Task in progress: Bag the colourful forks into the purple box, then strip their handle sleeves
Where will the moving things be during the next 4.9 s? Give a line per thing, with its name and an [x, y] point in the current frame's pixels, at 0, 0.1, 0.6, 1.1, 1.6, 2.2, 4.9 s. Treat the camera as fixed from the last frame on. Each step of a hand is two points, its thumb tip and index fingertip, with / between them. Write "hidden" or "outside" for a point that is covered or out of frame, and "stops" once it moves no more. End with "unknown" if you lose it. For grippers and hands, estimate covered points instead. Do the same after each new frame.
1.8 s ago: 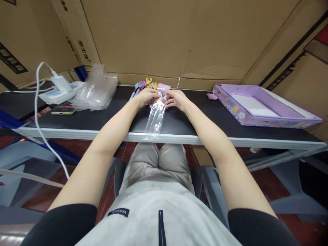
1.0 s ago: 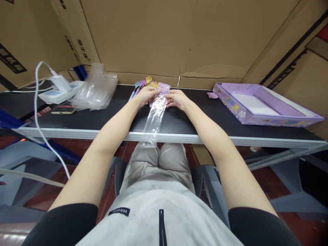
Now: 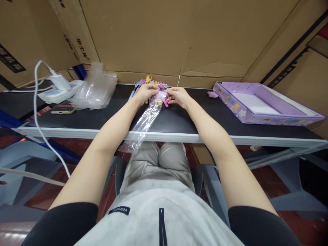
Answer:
small purple label card: [161, 96] [161, 96] [164, 98] [167, 94] [166, 92] [167, 92] hidden
left hand: [160, 94]/[158, 90] [161, 94]/[158, 90] [164, 95]/[161, 94] [168, 100]/[160, 99] [163, 97]/[160, 96] [164, 97]/[161, 95] [158, 92]/[156, 93]
right hand: [163, 91]/[166, 92] [163, 92]/[167, 94] [168, 96]/[170, 96] [171, 93]/[172, 92] stops

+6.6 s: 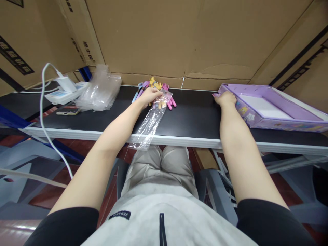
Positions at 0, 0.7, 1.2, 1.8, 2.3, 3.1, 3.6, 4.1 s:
clear plastic sleeve bag: [151, 122] [152, 120] [153, 119] [149, 120] [153, 116] [177, 87] [128, 68] [105, 85]
left hand: [162, 95]/[160, 97] [161, 91]/[159, 91] [164, 91]/[160, 87] [166, 92]/[162, 86] [166, 91]/[162, 83] [168, 103]/[174, 90] [138, 80]/[133, 72] [115, 90]/[107, 85]
right hand: [212, 99]/[225, 95] [186, 89]/[187, 77] [175, 96]/[169, 87] [170, 94]/[170, 87] [173, 97]/[164, 89] [187, 87]/[186, 78] [182, 100]/[180, 93] [182, 99]/[180, 96]

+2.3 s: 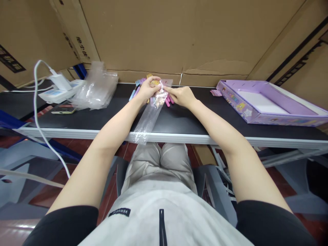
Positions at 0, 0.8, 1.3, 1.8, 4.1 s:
clear plastic sleeve bag: [151, 113] [175, 84] [125, 65] [101, 83] hidden
left hand: [163, 88]/[160, 80] [166, 100]/[172, 87] [135, 77]/[130, 68] [112, 88]/[104, 83] [149, 95]/[145, 92]
right hand: [170, 94]/[162, 86] [185, 83]/[184, 75] [180, 97]/[178, 90] [180, 96]/[179, 93] [179, 96]/[178, 93]

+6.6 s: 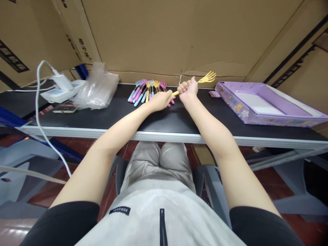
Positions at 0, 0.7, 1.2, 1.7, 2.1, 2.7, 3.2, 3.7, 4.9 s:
yellow hand-shaped fork with metal shaft: [189, 87] [193, 86] [193, 83] [175, 89] [175, 91] [182, 87] [174, 92] [177, 91] [177, 96]
left hand: [172, 98]/[172, 101] [179, 95]/[175, 99] [178, 93]/[176, 101] [163, 94]/[161, 97] [163, 94]/[162, 96] [168, 93]/[165, 96] [159, 91]/[160, 93] [163, 93]/[163, 94] [163, 94]/[165, 96]

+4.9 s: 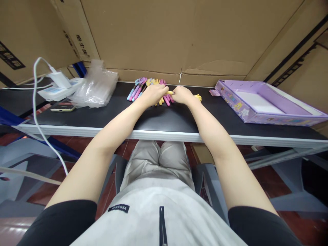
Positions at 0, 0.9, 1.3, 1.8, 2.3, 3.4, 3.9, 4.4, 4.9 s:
left hand: [162, 92]/[165, 94] [167, 95]/[162, 98] [165, 92]/[164, 95] [170, 99]/[163, 101] [164, 89]/[165, 93] [162, 94]/[163, 97] [167, 89]/[169, 93] [166, 90]/[170, 93] [167, 94]/[166, 97]
right hand: [172, 97]/[172, 99] [171, 94]/[171, 96] [172, 93]/[172, 95] [172, 91]/[171, 93] [169, 96]/[168, 100] [168, 98]/[168, 102] [168, 100]/[174, 101] [172, 94]/[172, 98] [171, 88]/[171, 91]

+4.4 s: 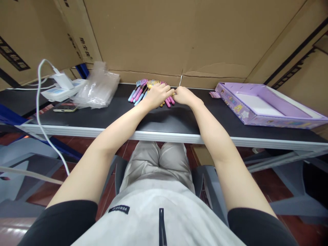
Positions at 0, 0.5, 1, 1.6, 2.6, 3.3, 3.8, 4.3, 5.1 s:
left hand: [167, 92]/[170, 95] [167, 95]/[166, 99] [165, 96]/[165, 99] [165, 95]/[166, 97] [166, 91]/[168, 94] [173, 97]/[162, 101] [164, 93]/[169, 94] [173, 92]/[168, 96] [165, 89]/[168, 92]
right hand: [172, 96]/[172, 99] [171, 89]/[171, 92] [170, 97]/[170, 99] [172, 95]/[171, 96] [174, 99]/[173, 104] [171, 91]/[171, 94] [173, 95]/[172, 98] [172, 87]/[172, 89] [174, 90]/[174, 92]

